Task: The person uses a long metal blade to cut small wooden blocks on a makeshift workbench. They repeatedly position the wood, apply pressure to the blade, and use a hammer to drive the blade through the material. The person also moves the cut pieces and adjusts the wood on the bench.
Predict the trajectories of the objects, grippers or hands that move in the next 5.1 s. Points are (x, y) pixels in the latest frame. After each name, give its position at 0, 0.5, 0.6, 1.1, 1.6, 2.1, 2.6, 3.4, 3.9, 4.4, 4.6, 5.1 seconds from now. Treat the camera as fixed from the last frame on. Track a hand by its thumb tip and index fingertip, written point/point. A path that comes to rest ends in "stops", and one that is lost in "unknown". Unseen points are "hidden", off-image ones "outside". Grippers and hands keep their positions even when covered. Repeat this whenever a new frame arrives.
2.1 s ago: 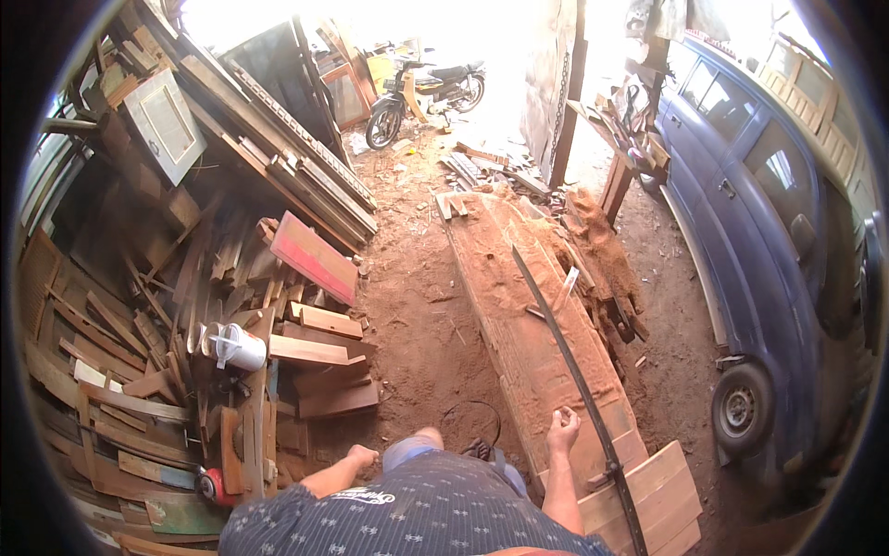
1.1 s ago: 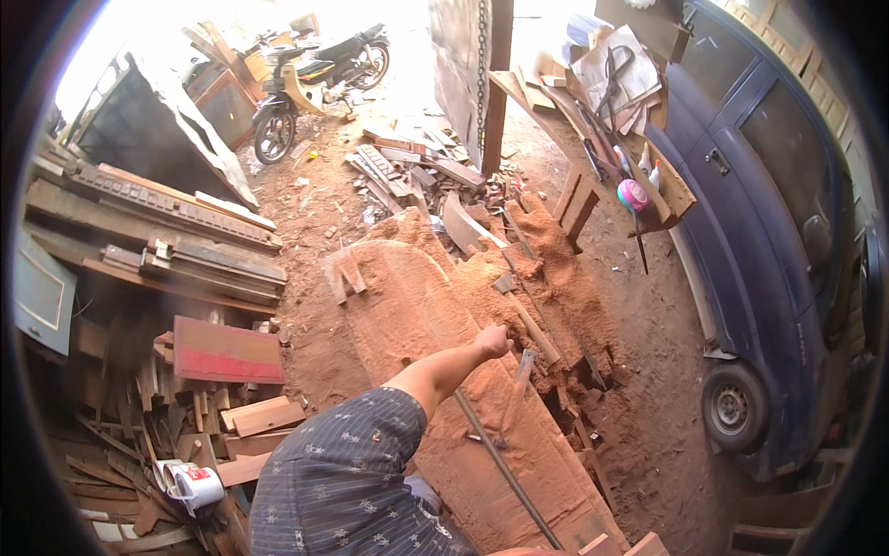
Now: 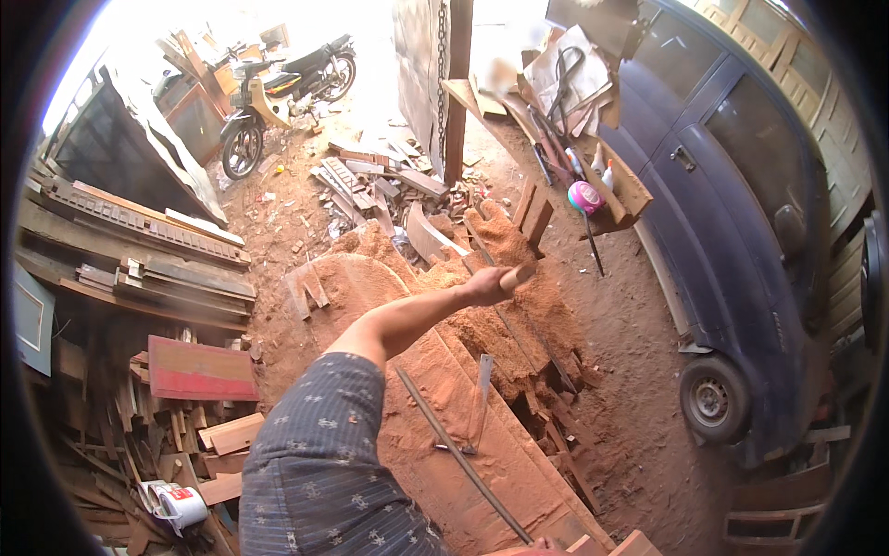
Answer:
axe with wooden handle: (506, 281) outside outside hidden hidden hidden outside outside stops
left hand: (512, 300)/(516, 286) outside outside outside outside outside outside unknown
right hand: (538, 539)/(544, 539) outside outside unknown

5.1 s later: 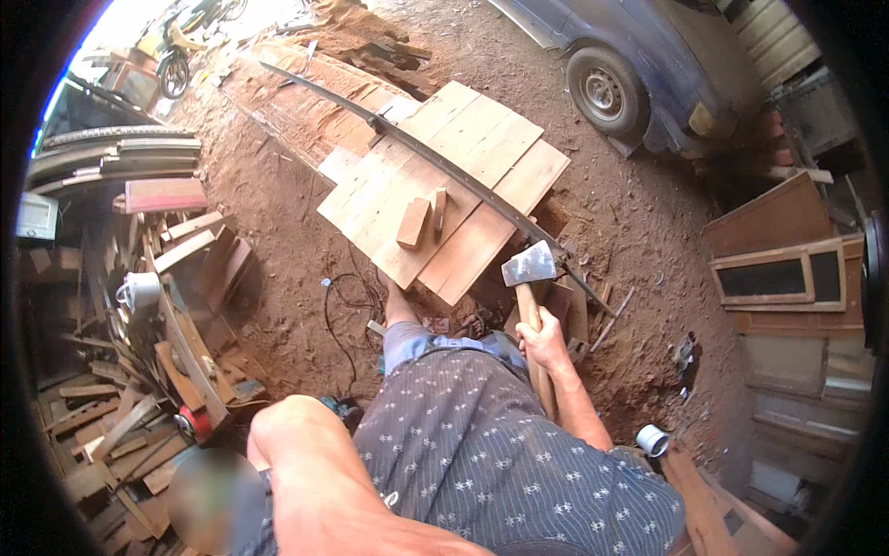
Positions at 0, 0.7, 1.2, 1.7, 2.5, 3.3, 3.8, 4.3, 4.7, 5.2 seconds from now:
axe with wooden handle: (532, 314) (536, 308) (531, 308) (527, 308) (491, 256) (485, 242) (489, 248) (482, 247) (501, 248) (543, 199)
left hand: outside outside (521, 524)/(578, 488) (518, 474)/(529, 467) (422, 265)/(427, 270) (419, 259)/(428, 265) (417, 265)/(425, 273) (415, 268)/(424, 273) (441, 235)/(435, 255) (567, 156)/(551, 156)
right hand: (522, 325)/(524, 316) (525, 322)/(528, 312) (522, 322)/(525, 310) (518, 319)/(519, 306) (486, 265)/(502, 268) (482, 248)/(500, 250) (485, 257)/(501, 261) (483, 265)/(501, 267) (499, 266)/(512, 274) (545, 210)/(560, 214)

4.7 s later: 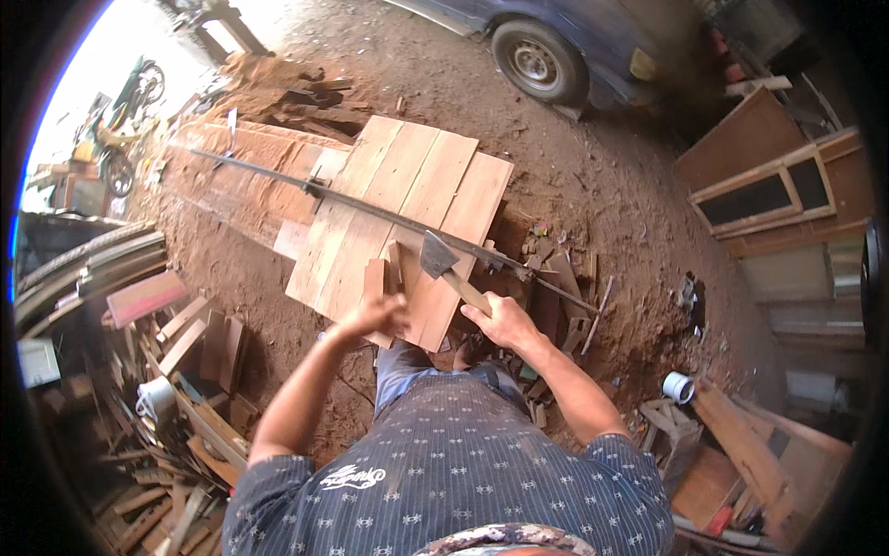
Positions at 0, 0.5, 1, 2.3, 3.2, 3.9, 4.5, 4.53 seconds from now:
axe with wooden handle: (464, 288) (493, 223) (473, 224) (493, 241) (508, 321) (507, 271) (458, 280) (459, 282)
left hand: (403, 290)/(405, 307) (509, 158)/(493, 161) (507, 169)/(477, 168) (479, 160)/(484, 152) (450, 184)/(466, 175) (408, 248)/(414, 243) (402, 325)/(413, 321) (401, 325)/(412, 322)
right hand: (466, 309)/(483, 307) (497, 237)/(514, 233) (478, 234)/(494, 227) (497, 251)/(515, 247) (499, 334)/(515, 335) (503, 292)/(518, 293) (466, 302)/(476, 292) (466, 302)/(477, 292)

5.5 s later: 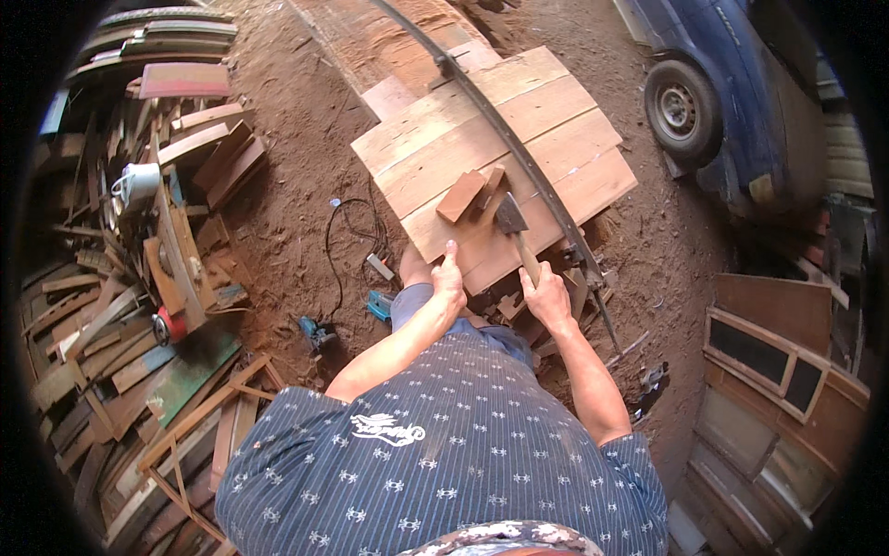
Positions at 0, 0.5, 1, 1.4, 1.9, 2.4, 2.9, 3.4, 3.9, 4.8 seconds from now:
axe with wooden handle: (524, 247) (514, 260) (473, 230) (458, 205) (453, 197) (454, 195) (483, 234) (476, 233) (467, 235) (460, 228)
thick reddish wooden block: (461, 196) (461, 196) (491, 194) (508, 183) stops
thin brown wooden block: (489, 190) (489, 190) (491, 178) (508, 193) stops
left hand: (450, 241)/(448, 248) (386, 196)/(387, 198) (393, 192)/(396, 190) (396, 187)/(398, 186) (395, 192)/(398, 192) (397, 190)/(398, 187) (400, 181)/(399, 148) (382, 192)/(400, 172) (484, 114)/(491, 105) (507, 105)/(531, 86)
right hand: (524, 271)/(537, 272) (504, 282)/(514, 283) (460, 253)/(476, 258) (444, 225)/(468, 226) (444, 221)/(467, 222) (450, 216)/(472, 220) (472, 254)/(489, 261) (467, 253)/(486, 259) (461, 252)/(479, 256) (454, 247)/(470, 255)

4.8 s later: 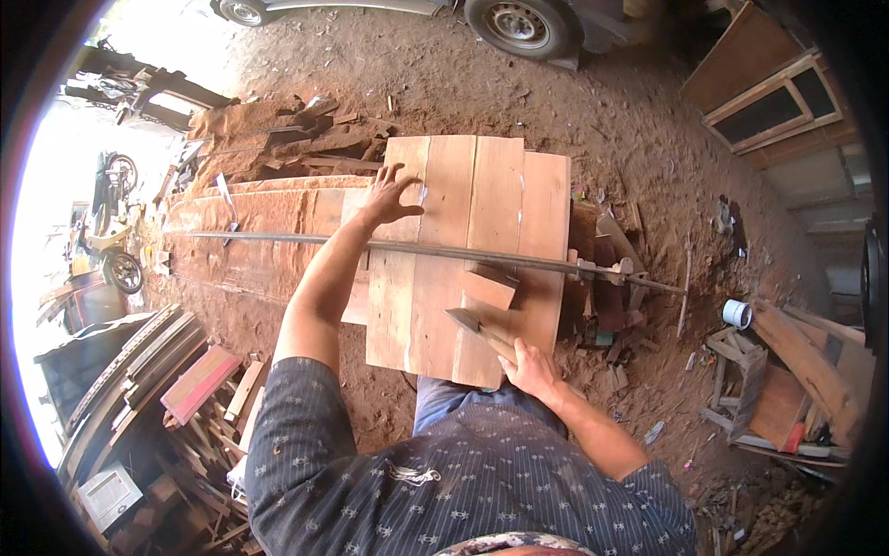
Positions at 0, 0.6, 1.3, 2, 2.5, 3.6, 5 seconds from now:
axe with wooden handle: (493, 341) (494, 310) (452, 209) (455, 219) (505, 319) (512, 329) (358, 304)
left hand: (423, 214)/(420, 178) (464, 134)/(454, 141) (465, 136)/(446, 153) (458, 140)/(449, 142) (395, 171)/(379, 142) (395, 347)/(408, 341) (462, 371)/(466, 364)
right hand: (503, 359)/(518, 349) (490, 330)/(512, 321) (456, 216)/(473, 208) (459, 226)/(475, 218) (500, 342)/(524, 339) (542, 361)/(548, 333) (391, 324)/(386, 305)

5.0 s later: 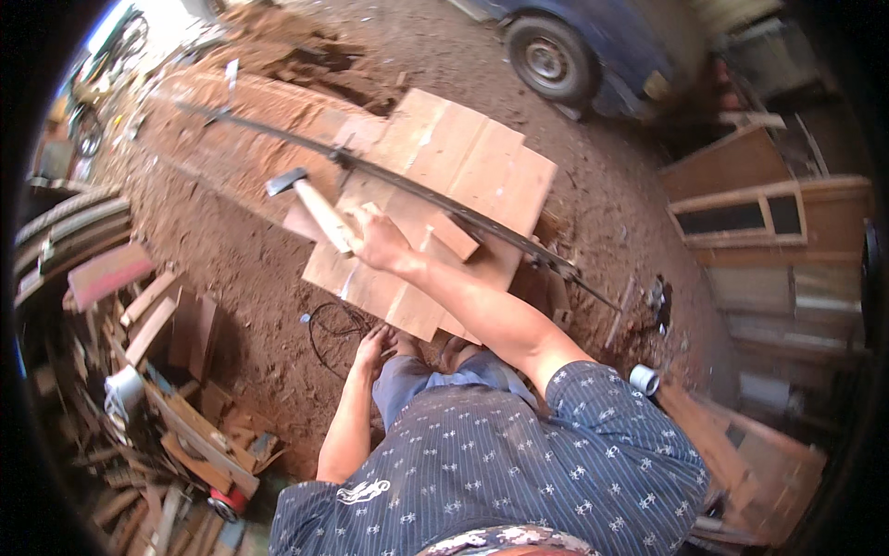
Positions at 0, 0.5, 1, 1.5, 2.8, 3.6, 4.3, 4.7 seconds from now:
axe with wooden handle: (320, 211) (308, 195) stops
long metal bar clamp: (414, 188) (414, 188) (440, 210) (442, 204) (445, 209) (441, 209) (438, 209) (430, 201)
left hand: (385, 326)/(390, 323) (574, 355)/(572, 337) (609, 368)/(606, 358) (641, 336)/(632, 339) (646, 311)/(637, 303) (657, 314)/(646, 311) (653, 304)/(640, 303) (653, 298)/(637, 297)
right hand: (352, 234)/(354, 214) (628, 294)/(630, 277) (619, 306)/(615, 298) (586, 306)/(606, 306) (603, 314)/(613, 301) (593, 291)/(604, 303) (594, 288)/(602, 302) (591, 281)/(598, 296)

